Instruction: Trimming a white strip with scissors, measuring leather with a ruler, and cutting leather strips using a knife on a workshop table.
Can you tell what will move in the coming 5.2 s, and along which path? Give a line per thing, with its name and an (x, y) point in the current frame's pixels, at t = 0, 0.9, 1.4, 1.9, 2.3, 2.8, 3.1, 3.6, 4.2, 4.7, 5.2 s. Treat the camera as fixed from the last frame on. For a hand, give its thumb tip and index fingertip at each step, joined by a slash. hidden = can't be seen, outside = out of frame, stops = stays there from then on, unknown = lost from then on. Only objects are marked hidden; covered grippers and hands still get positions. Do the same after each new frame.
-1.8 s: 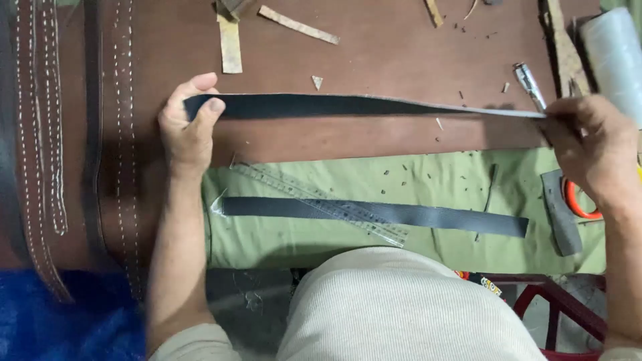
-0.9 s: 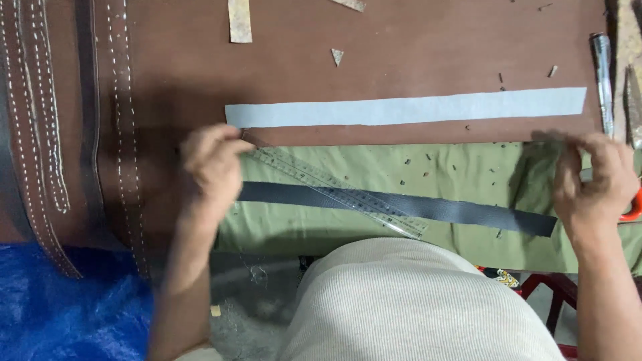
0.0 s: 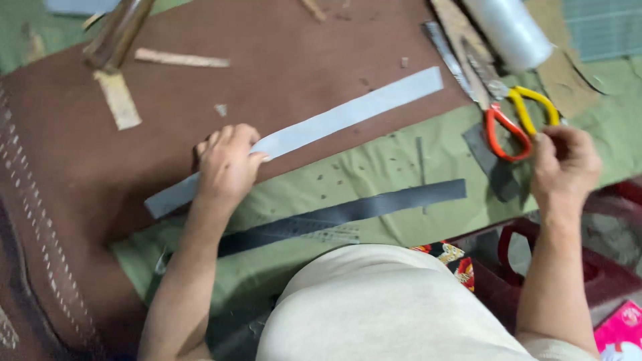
white leather strip with dark back: (299, 135) (303, 130) (315, 133) stops
scissors with red and yellow handles: (500, 95) (501, 97) (505, 129) (392, 208) (375, 206) (371, 206) (367, 205) stops
left hand: (266, 157)/(253, 143) (305, 162)/(311, 142) (336, 171)/(338, 149) (332, 164)/(331, 154) (338, 166)/(334, 154) (340, 166)/(331, 154) (337, 164)/(326, 155) (337, 166)/(325, 157) (337, 165)/(325, 157) (330, 150)/(326, 152) (329, 151)/(324, 156)
right hand: (542, 136)/(545, 132) (518, 135)/(528, 103) (491, 173)/(508, 122) (389, 237)/(385, 193) (395, 240)/(362, 198) (379, 231)/(359, 196) (380, 233)/(359, 195) (378, 230)/(355, 200) (373, 231)/(351, 201) (373, 235)/(354, 200) (371, 236)/(357, 201)

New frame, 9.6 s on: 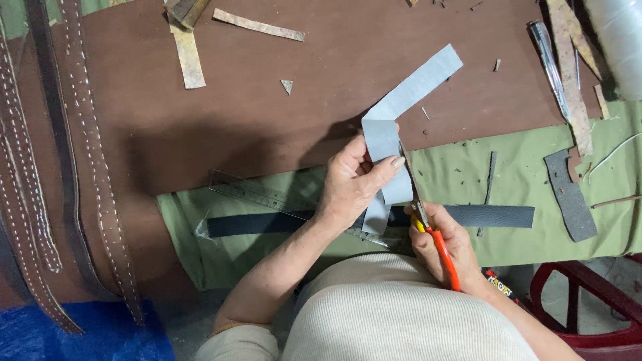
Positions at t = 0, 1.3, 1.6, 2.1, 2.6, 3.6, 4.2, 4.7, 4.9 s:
white leather strip with dark back: (381, 136) (380, 143) (381, 143) (381, 143) (382, 143) (386, 146) (386, 149) (389, 165) (393, 169)
left hand: (404, 155)/(395, 143) (402, 170)/(396, 137) (404, 173)/(396, 135) (401, 175)/(393, 135) (403, 178)/(395, 142) (405, 182)/(396, 152) (408, 188)/(397, 155) (390, 143)/(388, 125) (390, 151)/(383, 127)

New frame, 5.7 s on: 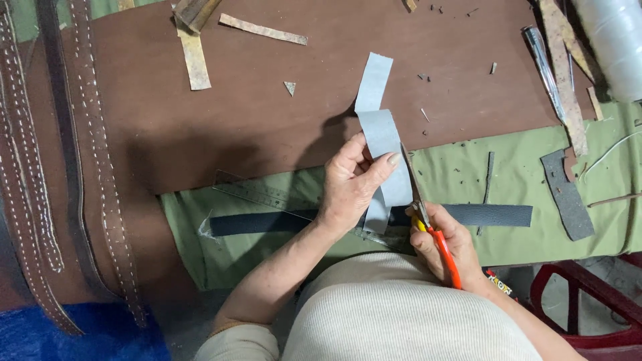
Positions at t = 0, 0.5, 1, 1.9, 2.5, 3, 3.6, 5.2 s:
white leather strip with dark back: (395, 178) (399, 182) (393, 183) (376, 185) (387, 204) (379, 186) (341, 117) (329, 121)
scissors with red and yellow handles: (422, 213) (425, 212) (472, 202) (585, 165) stops
left hand: (401, 157)/(392, 140) (405, 168)/(397, 148) (396, 181)/(395, 148) (386, 205)/(386, 187) (385, 225)/(394, 200) (340, 240)/(351, 211) (210, 162)/(211, 148) (170, 150)/(181, 152)
right hand: (413, 239)/(407, 212) (416, 238)/(409, 215) (443, 226)/(448, 195) (419, 166)/(423, 157) (412, 140)/(392, 190) (497, 95)/(521, 67) (516, 101)/(526, 89) (482, 82)/(492, 76)

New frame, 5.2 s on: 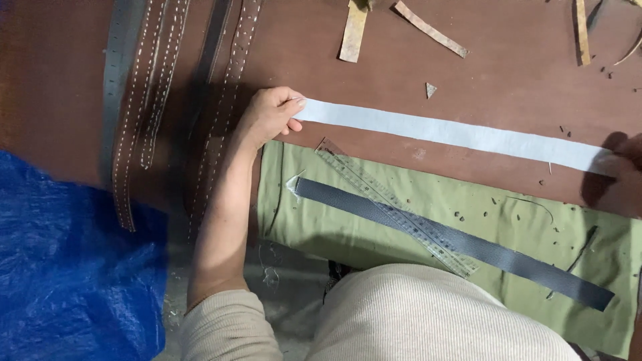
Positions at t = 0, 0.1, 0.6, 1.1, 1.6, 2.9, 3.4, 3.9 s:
white leather strip with dark back: (451, 133) (451, 133) (466, 143) (482, 147) (467, 146) stops
clear plastic ruler: (395, 208) (395, 208) (395, 208) (395, 208) (396, 208) hidden outside outside
left hand: (300, 101)/(306, 108) (302, 103)/(307, 107) (324, 111)/(318, 111) (318, 113)/(304, 96) (343, 163)/(325, 144) outside unknown
right hand: (604, 155)/(621, 153) (597, 164)/(624, 151) (623, 185)/outside outside (505, 266)/(510, 250) outside outside outside

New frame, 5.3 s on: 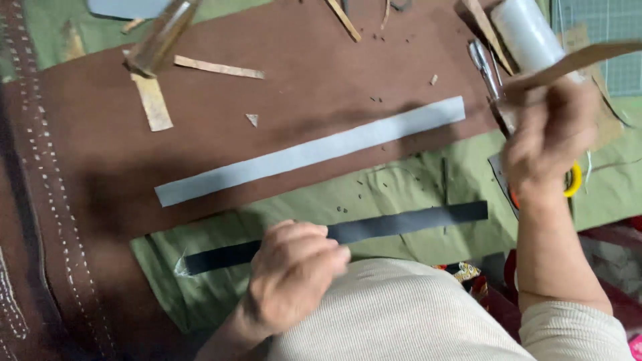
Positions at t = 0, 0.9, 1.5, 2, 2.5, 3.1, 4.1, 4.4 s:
long tan mottled strip: (582, 58) (374, 168) (383, 137) (376, 134) (371, 136) (366, 132) stops
left hand: (340, 266)/(345, 254) (319, 194)/(319, 170) (328, 165)/(328, 146) (327, 159)/(328, 141) (326, 161)/(327, 140) (314, 155)/(317, 149) (241, 177)/(243, 172) (252, 210)/(245, 202)
right hand: (536, 99)/(534, 82) (454, 142)/(455, 142) (463, 107)/(470, 106) (460, 107)/(463, 103) (467, 108)/(461, 103) (470, 107)/(458, 102) (470, 107)/(459, 97) (513, 50)/(507, 44)

